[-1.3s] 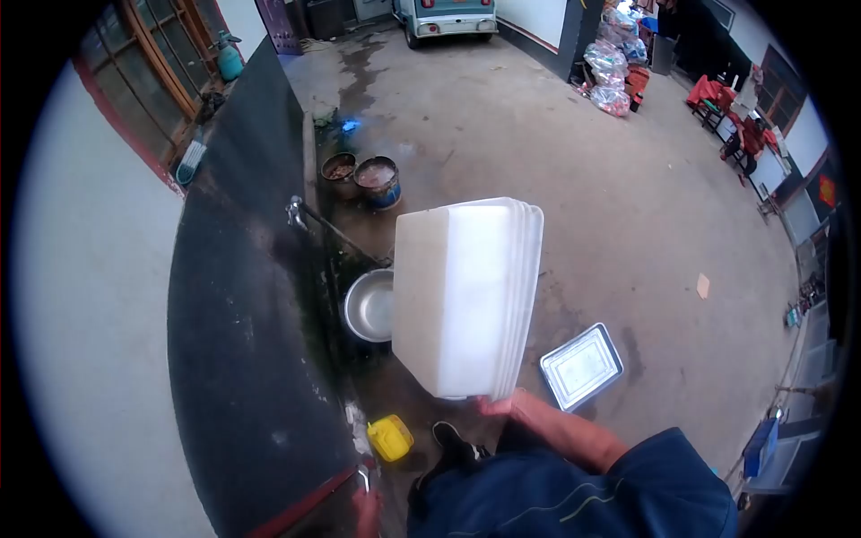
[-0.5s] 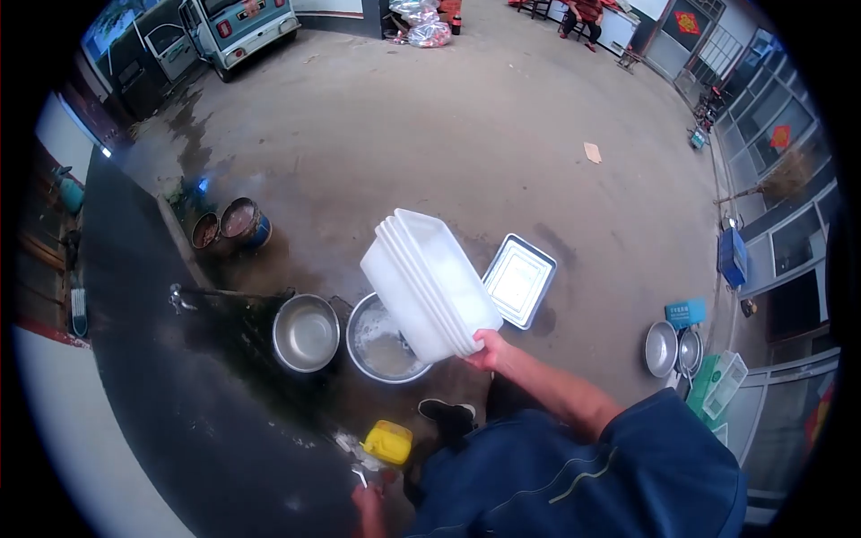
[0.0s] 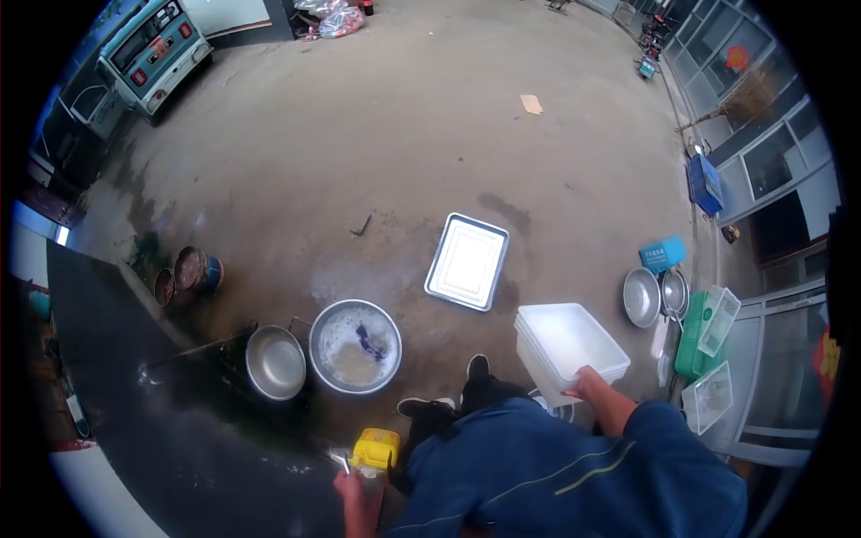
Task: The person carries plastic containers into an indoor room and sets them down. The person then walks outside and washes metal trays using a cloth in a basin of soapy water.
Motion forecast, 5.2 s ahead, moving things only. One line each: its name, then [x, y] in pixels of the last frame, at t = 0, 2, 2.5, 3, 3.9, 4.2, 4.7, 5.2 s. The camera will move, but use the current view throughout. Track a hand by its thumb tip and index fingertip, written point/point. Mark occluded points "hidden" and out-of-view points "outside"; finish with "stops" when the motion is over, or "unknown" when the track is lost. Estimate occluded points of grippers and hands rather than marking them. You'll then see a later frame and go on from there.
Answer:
stack of white plastic containers: [569, 347] hidden [624, 128] [632, 106] [626, 66] [630, 68] [622, 51] [623, 27]
metal spoon: [340, 461] hidden hidden [531, 45] [553, 17] [560, 17] outside [570, 1]

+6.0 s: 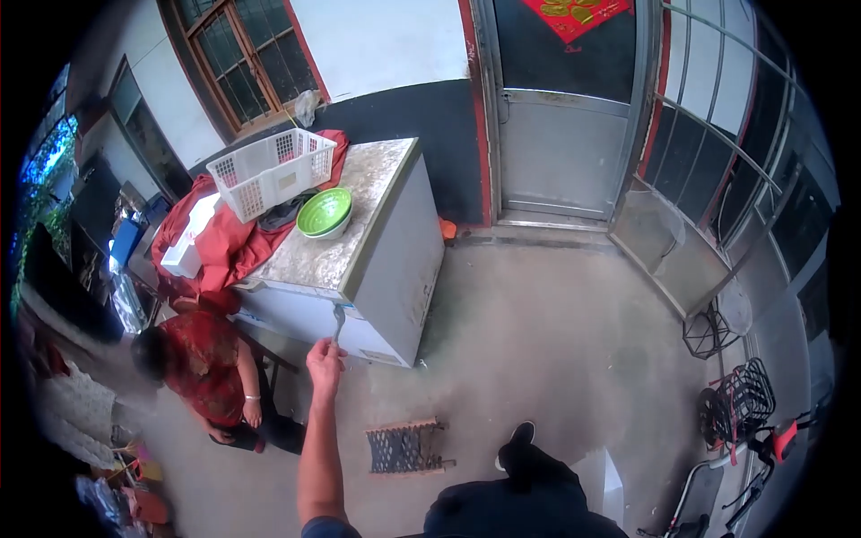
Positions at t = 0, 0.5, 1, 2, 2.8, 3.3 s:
stack of white plastic containers: [600, 487] [617, 373] [600, 338] [610, 212] [600, 159] [593, 139]
metal spoon: [338, 324] [315, 215] [354, 173] hidden hidden hidden
left hand: [335, 345]/[339, 343] [306, 221]/[305, 225] [391, 167]/[392, 166] [531, 104]/[529, 90] [538, 87]/[538, 78] [531, 104]/[531, 103]
right hand: [596, 518]/[604, 516] [623, 405]/[616, 409] [603, 355]/[599, 361] [597, 219]/[603, 223] [595, 161]/[595, 164] [598, 139]/[594, 139]

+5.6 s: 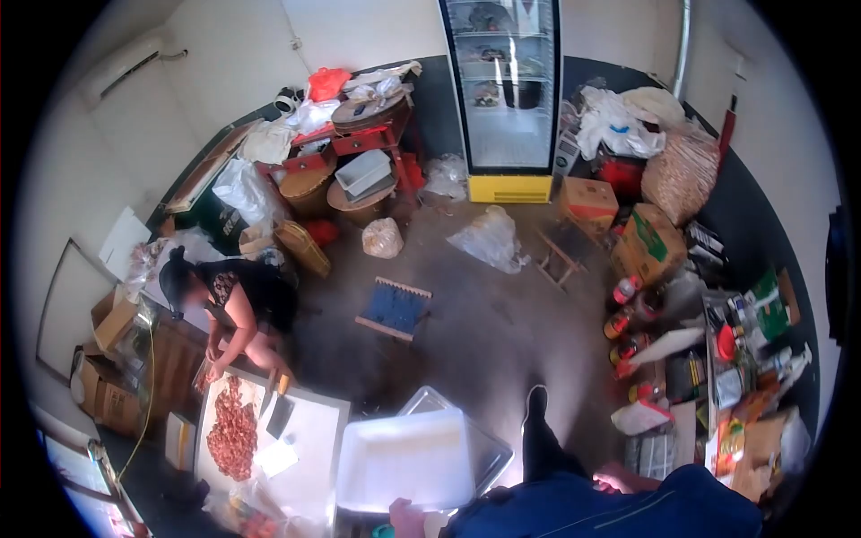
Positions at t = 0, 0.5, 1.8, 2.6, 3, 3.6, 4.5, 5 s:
stack of white plastic containers: [405, 461] [424, 422] [361, 261] [331, 190] [299, 154] [301, 130] [309, 123] [309, 123]
left hand: [405, 498]/[412, 498] [431, 456]/[438, 458] [362, 279]/[366, 286] [331, 199]/[332, 206] [297, 160]/[298, 164] [307, 129]/[306, 136] [328, 146]/[328, 147] [304, 217]/[304, 218]
right hand: [594, 478]/[595, 482] [613, 352]/[612, 355] [533, 268]/[532, 271] [466, 182]/[467, 185] [431, 179]/[431, 182] [431, 161]/[431, 164] [376, 215]/[372, 217] [385, 223]/[384, 225]

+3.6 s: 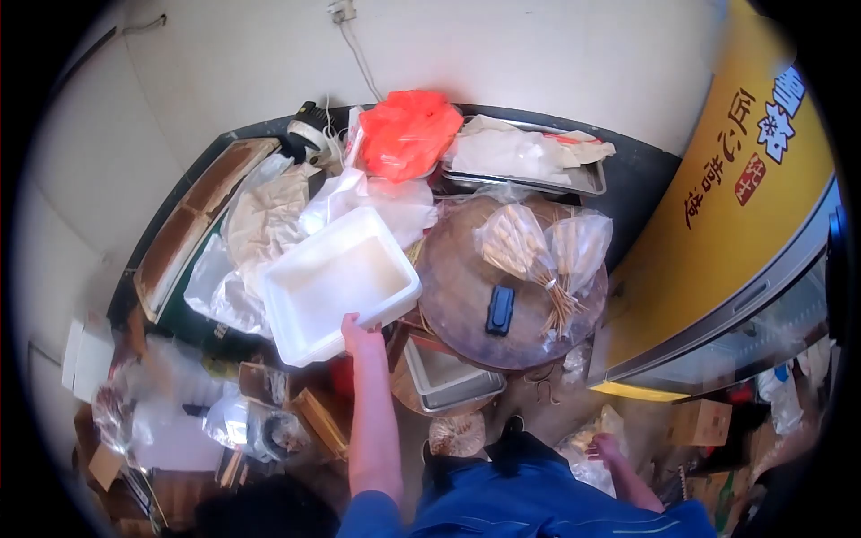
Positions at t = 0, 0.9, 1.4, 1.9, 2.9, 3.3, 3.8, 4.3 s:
stack of white plastic containers: [339, 285] [358, 248] [358, 248] [358, 248] hidden hidden hidden hidden
left hand: [355, 311]/[351, 312] [405, 360]/[405, 358] [353, 472]/[354, 472] [415, 437]/[412, 440] [591, 478]/[588, 472] [659, 525]/[661, 523] outside unknown
right hand: [594, 439]/[591, 440] outside outside outside outside outside outside outside

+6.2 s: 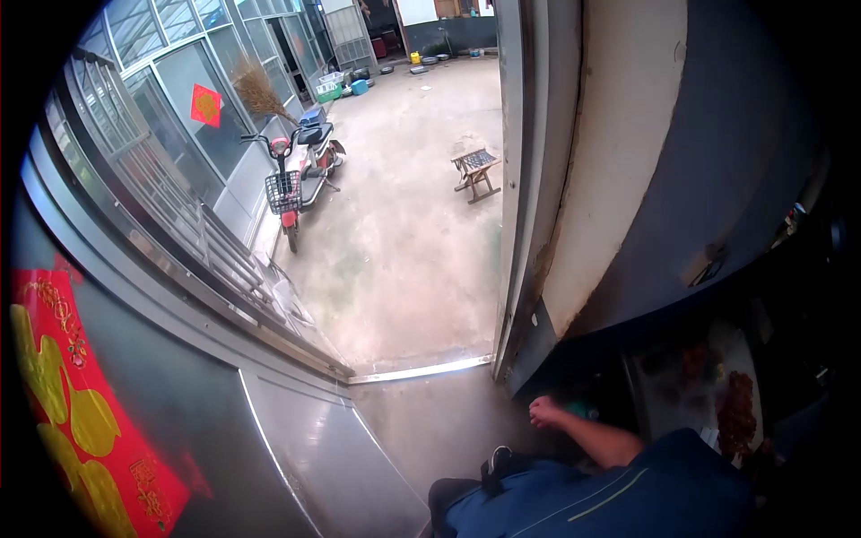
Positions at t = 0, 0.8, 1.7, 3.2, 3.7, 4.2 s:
left hand: outside/[404, 537] [344, 378]/[345, 379] [343, 274]/[346, 277] unknown
right hand: [530, 414]/[527, 411] [457, 362]/[460, 365] [438, 247]/[439, 253] unknown

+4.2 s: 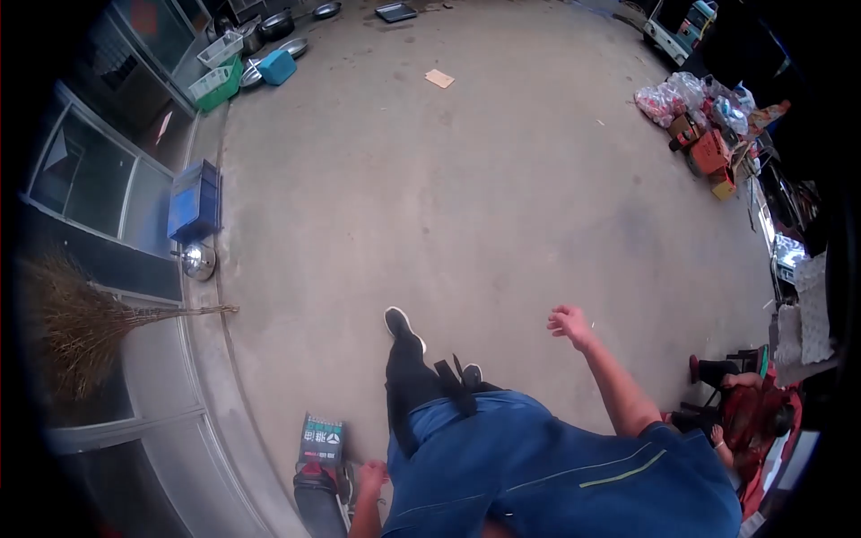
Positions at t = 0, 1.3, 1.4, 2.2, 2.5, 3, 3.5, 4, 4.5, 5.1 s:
left hand: [378, 462]/[384, 466] [272, 108]/[274, 108] [268, 94]/[270, 93] [285, 18]/[286, 17] [273, 60]/[274, 62] [293, 10]/[293, 11] outside outside outside outside
right hand: [553, 318]/[551, 314] [411, 48]/[414, 52] [396, 42]/[400, 46] outside outside outside outside outside outside outside

